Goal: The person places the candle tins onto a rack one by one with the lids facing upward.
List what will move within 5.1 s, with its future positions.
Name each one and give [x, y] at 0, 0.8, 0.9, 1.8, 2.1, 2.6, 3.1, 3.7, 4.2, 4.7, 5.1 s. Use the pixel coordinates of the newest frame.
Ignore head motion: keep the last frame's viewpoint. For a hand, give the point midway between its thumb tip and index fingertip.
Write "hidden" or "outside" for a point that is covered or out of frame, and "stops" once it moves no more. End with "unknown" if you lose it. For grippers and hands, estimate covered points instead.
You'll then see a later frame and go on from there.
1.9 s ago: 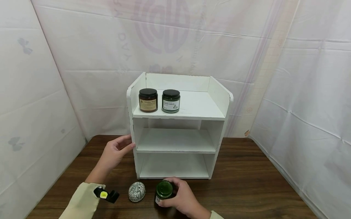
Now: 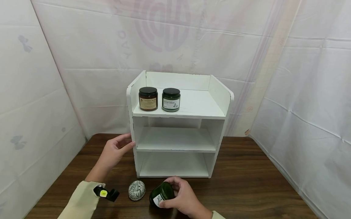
green glass candle jar with black lid: [162, 195] [162, 195] [162, 195] [163, 194] [164, 193] [165, 189] [166, 186] [167, 182] [169, 180] [170, 179] [172, 177]
right hand: [157, 195] [157, 194] [157, 194] [156, 193] [157, 191] [158, 188] [159, 186] [160, 182] [163, 179] [164, 178] [166, 176]

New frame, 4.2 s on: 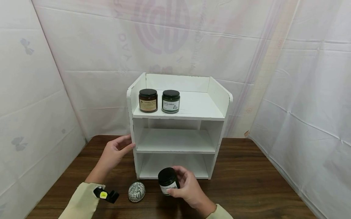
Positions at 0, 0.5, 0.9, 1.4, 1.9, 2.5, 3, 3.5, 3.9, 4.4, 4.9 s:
green glass candle jar with black lid: [168, 181] [169, 180] [172, 179] [173, 175] [176, 170] [178, 165] [181, 159] [184, 153] [186, 147] [188, 138] [191, 131]
right hand: [162, 181] [164, 179] [166, 178] [168, 174] [171, 170] [173, 164] [177, 158] [179, 152] [180, 146] [184, 136] [187, 129]

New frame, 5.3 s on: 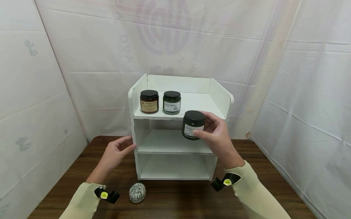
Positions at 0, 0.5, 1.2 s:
green glass candle jar with black lid: [194, 125] [194, 115] [196, 106]
right hand: [190, 123] [192, 114] [192, 104]

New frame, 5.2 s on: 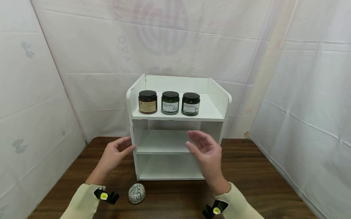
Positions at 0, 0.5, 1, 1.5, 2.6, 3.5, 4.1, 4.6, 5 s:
right hand: [186, 139] [167, 163] [157, 174] [149, 180] [134, 188] [130, 192] stops

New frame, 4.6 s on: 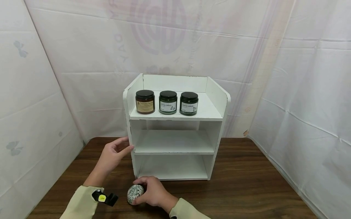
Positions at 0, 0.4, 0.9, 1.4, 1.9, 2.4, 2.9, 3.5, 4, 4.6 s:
round black-and-white patterned candle tin: [135, 195] [136, 193] [139, 191] [143, 186] [145, 186] [146, 185] [147, 183] [148, 183] [147, 183] [150, 182]
right hand: [127, 195] [128, 193] [133, 189] [138, 183] [139, 184] [139, 183] [141, 181] [140, 182] [141, 182] [144, 181]

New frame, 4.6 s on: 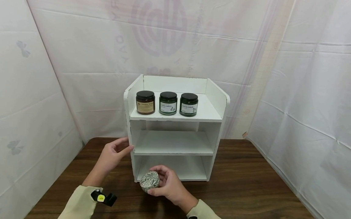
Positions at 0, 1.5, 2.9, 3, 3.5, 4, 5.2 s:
round black-and-white patterned candle tin: [150, 182] [152, 180] [157, 176] [158, 175] [162, 173] [166, 170] [179, 161]
right hand: [144, 181] [147, 182] [152, 177] [153, 176] [157, 174] [161, 171] [173, 161]

